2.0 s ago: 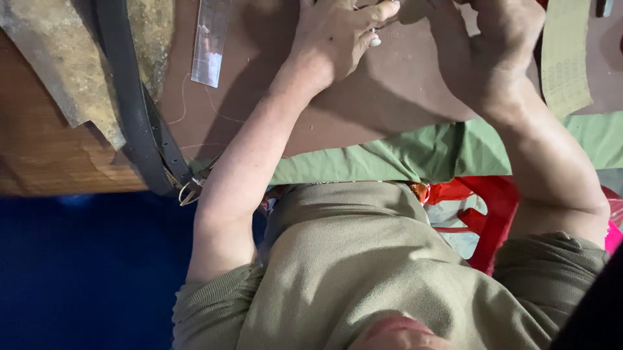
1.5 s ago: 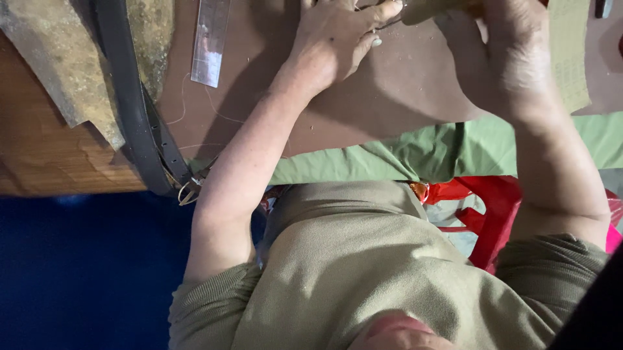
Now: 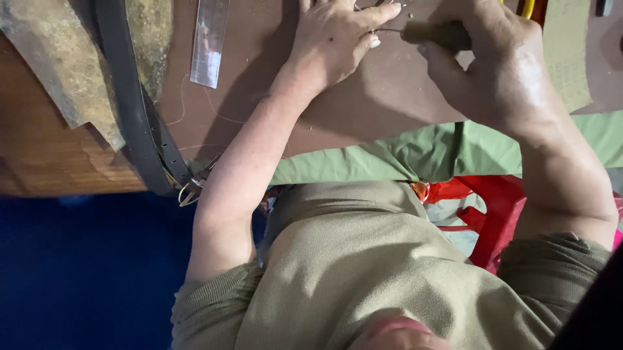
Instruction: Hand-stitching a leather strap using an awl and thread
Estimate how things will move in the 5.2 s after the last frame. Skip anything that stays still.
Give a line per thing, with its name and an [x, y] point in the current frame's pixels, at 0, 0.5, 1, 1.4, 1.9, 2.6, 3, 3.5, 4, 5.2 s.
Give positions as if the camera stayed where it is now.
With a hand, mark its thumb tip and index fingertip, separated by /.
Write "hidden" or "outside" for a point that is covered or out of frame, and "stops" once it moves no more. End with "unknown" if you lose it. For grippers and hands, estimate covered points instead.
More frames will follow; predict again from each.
wooden-handled awl: [438, 34] [442, 26] [431, 5] [440, 6] [514, 11] [471, 16] [465, 12] [460, 13] [457, 11] [424, 8]
right hand: [433, 39]/[434, 28] [428, 47]/[441, 16] [400, 8]/[430, 27] [408, 6]/[440, 36] [463, 4]/[478, 11] [438, 18]/[470, 7] [438, 13]/[440, 33] [432, 11]/[451, 27] [425, 5]/[456, 48] outside/[433, 23]

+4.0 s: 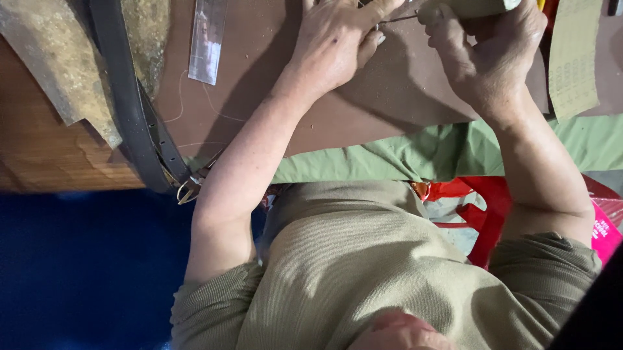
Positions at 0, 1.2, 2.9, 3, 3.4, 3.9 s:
wooden-handled awl: [465, 8] [431, 3] outside outside outside outside
dark metal striking tool: [617, 7] [617, 7] hidden hidden outside outside
left hand: [374, 35]/outside [375, 34]/outside [416, 24]/outside stops
right hand: [432, 1]/[463, 46] outside/[440, 20] unknown

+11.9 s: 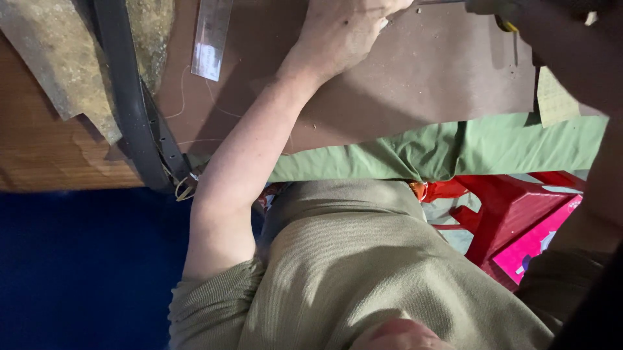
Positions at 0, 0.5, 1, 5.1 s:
wooden-handled awl: [489, 6] [482, 11] [471, 13] outside
right hand: [496, 7]/[482, 4] outside/[478, 32] [437, 1]/[482, 37] [524, 32]/outside

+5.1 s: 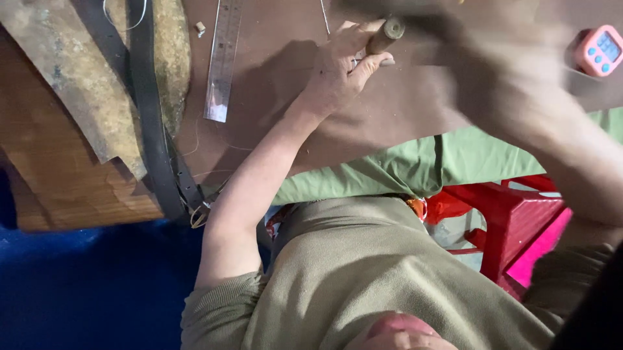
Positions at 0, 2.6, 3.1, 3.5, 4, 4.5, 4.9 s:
wooden-handled awl: [386, 35] [427, 62] [411, 88] [422, 77] [424, 86] [434, 90] [428, 93]
stitched brown leather strap with buckle: hidden [360, 50] [350, 58] [346, 66] [341, 77] [350, 76] [362, 63]
dark metal striking tool: [409, 12] hidden [450, 59] stops
left hand: [387, 53]/[389, 28] [352, 69]/[356, 45] [352, 67]/[345, 59] unknown
right hand: [459, 54]/[462, 18] [417, 64]/[468, 62] [411, 97]/[411, 76] [429, 68]/[424, 79] [418, 92]/[423, 74] [429, 99]/[439, 78] [422, 101]/[434, 82]

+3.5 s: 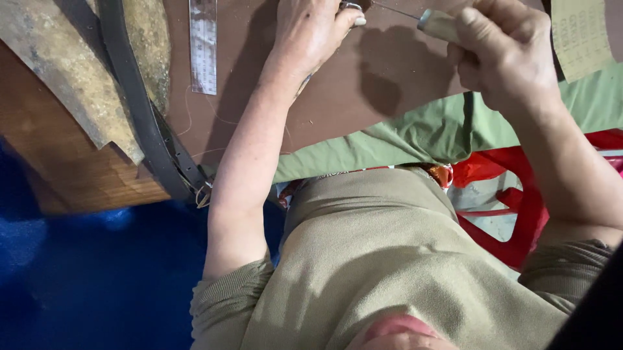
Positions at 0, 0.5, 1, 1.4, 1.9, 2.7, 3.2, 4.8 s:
wooden-handled awl: [441, 26] [442, 38] [457, 43] [449, 47] [445, 47] [440, 46] [442, 40] [450, 41]
stitched brown leather strap with buckle: [345, 17] [339, 33] [348, 32] [361, 13] [340, 39] [356, 3] [357, 1] hidden
right hand: [449, 13]/[443, 28] [434, 47]/[442, 22] [449, 55]/[464, 25] [441, 57]/[457, 31] [438, 60]/[453, 33] [433, 58]/[446, 33] [447, 49]/[456, 33] [442, 55]/[461, 34]

